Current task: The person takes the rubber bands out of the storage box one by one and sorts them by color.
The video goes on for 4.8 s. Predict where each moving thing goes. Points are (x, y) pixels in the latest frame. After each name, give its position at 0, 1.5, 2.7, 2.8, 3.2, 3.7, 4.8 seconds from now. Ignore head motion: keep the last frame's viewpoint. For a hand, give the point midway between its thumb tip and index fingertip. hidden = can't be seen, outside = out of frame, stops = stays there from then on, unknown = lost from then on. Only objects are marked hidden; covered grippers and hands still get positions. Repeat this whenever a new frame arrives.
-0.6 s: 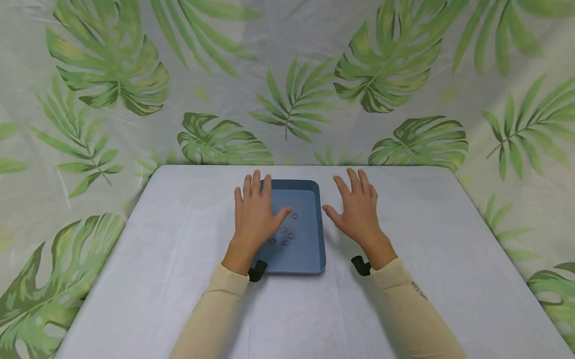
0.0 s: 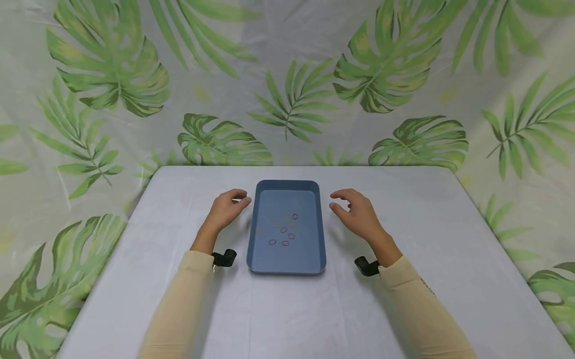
small red rubber band: (295, 216) (295, 216) (295, 216) (295, 216) (294, 215) (294, 215) (328, 189)
left hand: (254, 194) (260, 203) stops
right hand: (334, 200) (314, 192) (299, 212) (298, 213) (297, 213) (297, 213) (329, 187)

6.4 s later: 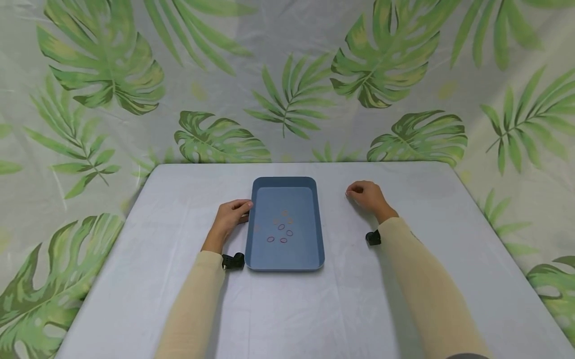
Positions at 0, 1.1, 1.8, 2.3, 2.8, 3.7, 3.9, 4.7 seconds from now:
small red rubber band: (289, 233) (289, 233) (289, 233) (289, 233) (290, 232) (289, 229) (289, 228) (302, 208)
right hand: (351, 193) (348, 193) (306, 199) (294, 223) (293, 230) (293, 231) (293, 228) (305, 206)

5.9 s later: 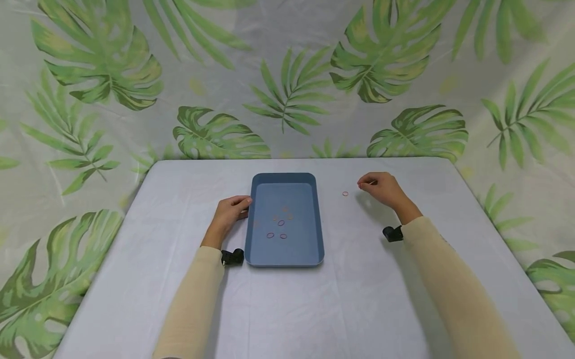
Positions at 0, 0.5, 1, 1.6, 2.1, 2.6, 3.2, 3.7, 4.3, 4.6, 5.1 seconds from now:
right hand: (362, 185) (368, 188) (367, 191) (365, 191) (364, 189) (330, 179) (293, 208) (286, 231) stops

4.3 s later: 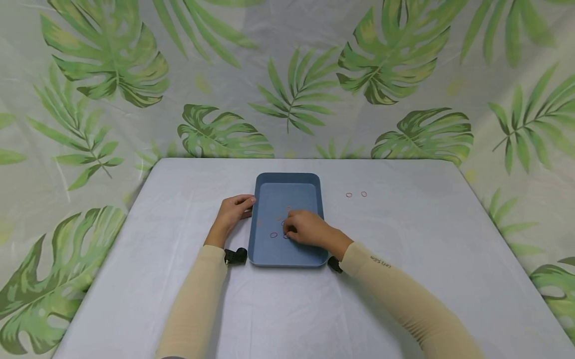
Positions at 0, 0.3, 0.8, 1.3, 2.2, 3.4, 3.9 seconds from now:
small red rubber band: (287, 236) (286, 237) (286, 235) (297, 215) (349, 191) (382, 192) (380, 195)
right hand: (290, 234) (291, 235) (291, 235) (300, 213) (351, 190) (385, 192) (383, 194)

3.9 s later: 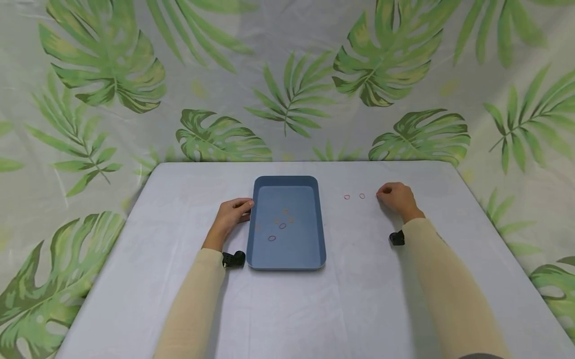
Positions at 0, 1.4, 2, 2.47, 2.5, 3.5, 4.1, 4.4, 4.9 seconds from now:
small red rubber band: (272, 238) (272, 238) (272, 238) (272, 238) (272, 238) (271, 237) (271, 221) (285, 211) (315, 196)
right hand: (380, 195) (334, 185) (289, 210) (276, 227) (276, 228) (274, 235) (274, 220) (287, 209) (317, 196)

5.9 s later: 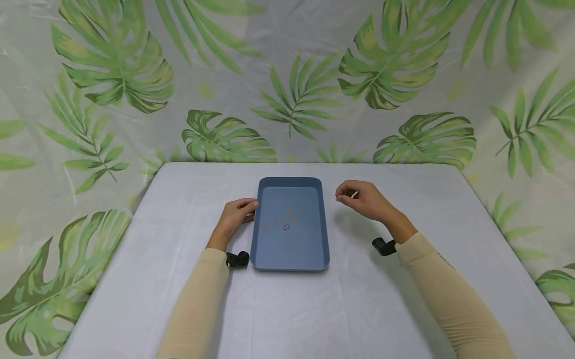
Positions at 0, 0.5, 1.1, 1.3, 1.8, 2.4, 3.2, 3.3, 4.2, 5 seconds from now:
small red rubber band: (338, 198) (359, 196) (387, 195) (390, 197) (396, 200) (397, 199) (392, 199) (392, 199) hidden (392, 199)
right hand: (339, 199) (360, 195) (387, 193) (391, 195) (397, 197) (398, 197) (395, 197) (395, 197) (362, 183) (314, 200)

